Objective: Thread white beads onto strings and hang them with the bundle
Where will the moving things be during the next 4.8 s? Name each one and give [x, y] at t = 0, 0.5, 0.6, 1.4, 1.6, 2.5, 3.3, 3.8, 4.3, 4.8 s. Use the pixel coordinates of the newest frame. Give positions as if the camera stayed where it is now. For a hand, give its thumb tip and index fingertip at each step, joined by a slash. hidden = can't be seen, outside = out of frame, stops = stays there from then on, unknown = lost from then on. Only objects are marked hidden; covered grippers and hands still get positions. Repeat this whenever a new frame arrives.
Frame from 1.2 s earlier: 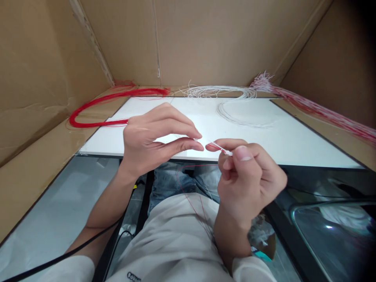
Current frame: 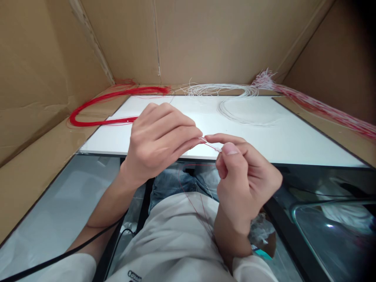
red and white beaded string pair: [215, 148] [215, 148] [215, 148] [216, 147] [218, 146] [211, 146] [208, 140] [212, 147] [217, 148] [206, 141]
left hand: [214, 147]/[201, 141] [214, 142]/[200, 139] [211, 139]/[200, 140] [207, 133]/[199, 142] [212, 138]/[202, 142] [209, 139]/[204, 144] [207, 136]/[203, 142] [216, 139]/[200, 146] [211, 135]/[199, 141] [210, 136]/[198, 142]
right hand: [226, 141]/[219, 174] [226, 142]/[217, 173] [226, 142]/[217, 173] [227, 143]/[217, 170] [227, 142]/[216, 165] [217, 146]/[212, 166] [214, 142]/[204, 150] [199, 144]/[200, 140] [204, 147]/[211, 146] [204, 147]/[200, 146]

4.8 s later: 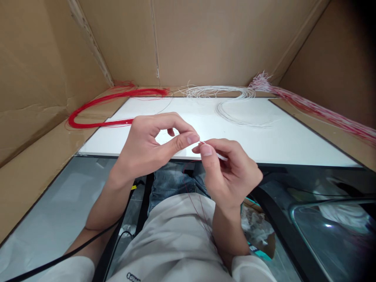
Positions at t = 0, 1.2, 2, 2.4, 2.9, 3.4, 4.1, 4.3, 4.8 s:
left hand: [207, 137]/[196, 144] [199, 133]/[197, 135] [200, 136]/[205, 140] [200, 135]/[205, 142] [200, 136]/[206, 141] [200, 135]/[208, 144] [201, 137]/[208, 144] [202, 138]/[208, 142] [201, 136]/[209, 141]
right hand: [202, 148]/[198, 147] [206, 138]/[204, 145] [207, 145]/[207, 156] [207, 146]/[206, 158] [210, 143]/[209, 151] [210, 144]/[208, 154] [212, 142]/[210, 152] [212, 144]/[209, 154] [209, 144]/[208, 154]

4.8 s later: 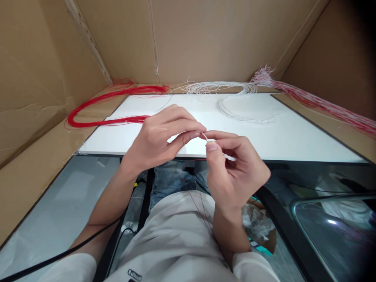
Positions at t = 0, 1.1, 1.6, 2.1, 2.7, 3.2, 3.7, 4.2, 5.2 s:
red and white beaded string pair: [207, 140] [202, 139] [202, 141] [209, 147] [206, 152] [206, 151] [207, 152] [206, 152] [198, 149]
left hand: [199, 132]/[208, 138] [201, 139]/[204, 137] [205, 146]/[207, 146] [207, 149]/[209, 145] [204, 152]/[209, 152] [203, 158]/[206, 157] [203, 152]/[208, 153] [204, 153]/[207, 156] [204, 158]/[196, 152]
right hand: [207, 141]/[207, 151] [202, 144]/[200, 150] [204, 144]/[201, 150] [212, 150]/[211, 164] [211, 152]/[208, 167] [212, 148]/[205, 160] [208, 152]/[207, 166] [208, 152]/[208, 166] [196, 153]/[196, 159]

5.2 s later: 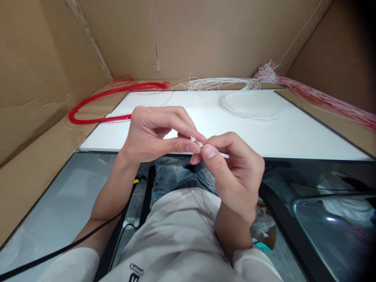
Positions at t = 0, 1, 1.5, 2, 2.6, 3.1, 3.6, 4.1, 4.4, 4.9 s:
red and white beaded string pair: [201, 145] [201, 133] [196, 131] [194, 132] [198, 130] [199, 133] [246, 138] [237, 134] [239, 133] [230, 123]
left hand: [208, 153]/[199, 147] [187, 129]/[184, 131] [189, 129]/[186, 124] [193, 134]/[190, 136] [191, 122]/[189, 130] [188, 117]/[184, 126] [218, 162]/[219, 141] [221, 146]/[217, 147] [231, 141]/[221, 146] [219, 130]/[220, 133]
right hand: [199, 148]/[198, 155] [198, 130]/[197, 140] [194, 128]/[194, 139] [195, 130]/[194, 140] [189, 131]/[192, 127] [198, 135]/[200, 138] [267, 119]/[259, 125] [284, 115]/[273, 122] [285, 116]/[267, 113] [220, 125]/[224, 124]

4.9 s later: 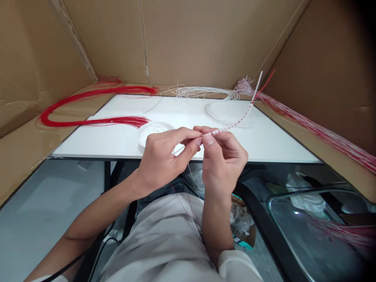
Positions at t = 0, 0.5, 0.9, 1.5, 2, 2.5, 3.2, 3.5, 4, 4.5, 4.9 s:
red and white beaded string pair: [213, 133] [216, 132] [216, 133] [219, 133] [222, 136] [223, 136] [225, 137] [226, 137] [228, 138] [228, 139] [229, 142]
left hand: [203, 139]/[204, 142] [204, 138]/[207, 144] [204, 139]/[208, 146] [206, 139]/[210, 146] [207, 141]/[210, 147] [206, 141]/[208, 146] [206, 141]/[208, 145] [207, 141]/[210, 145] [208, 143]/[212, 147] [206, 144]/[211, 148] [208, 146]/[213, 152]
right hand: [203, 135]/[207, 134] [209, 134]/[211, 133] [215, 133]/[219, 135] [217, 134]/[218, 136] [232, 131]/[227, 131] [234, 132]/[229, 132] [237, 131]/[232, 131] [241, 131]/[233, 130] [251, 130]/[238, 130] [249, 130]/[238, 132] [248, 133]/[240, 134]

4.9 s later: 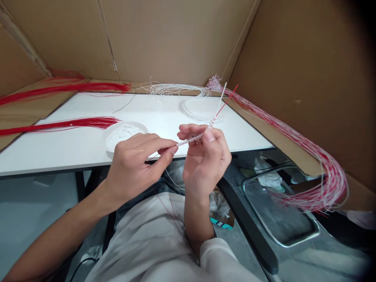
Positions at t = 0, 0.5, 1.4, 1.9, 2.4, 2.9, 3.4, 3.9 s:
red and white beaded string pair: [189, 141] [199, 146] [137, 157] [144, 137] [138, 139] [143, 143] [142, 146] [150, 152]
left hand: [172, 147]/[178, 152] [176, 153]/[176, 162] [145, 158]/[142, 157] [118, 126]/[119, 126] [128, 119]/[140, 142] [146, 151]/[141, 143] [148, 145]/[141, 145] [159, 151]/[148, 141]
right hand: [204, 130]/[195, 133] [212, 133]/[199, 130] [138, 153]/[135, 170] [144, 138]/[138, 147] [143, 142]/[137, 150] [144, 148]/[139, 151] [143, 149]/[138, 149] [150, 147]/[145, 146]

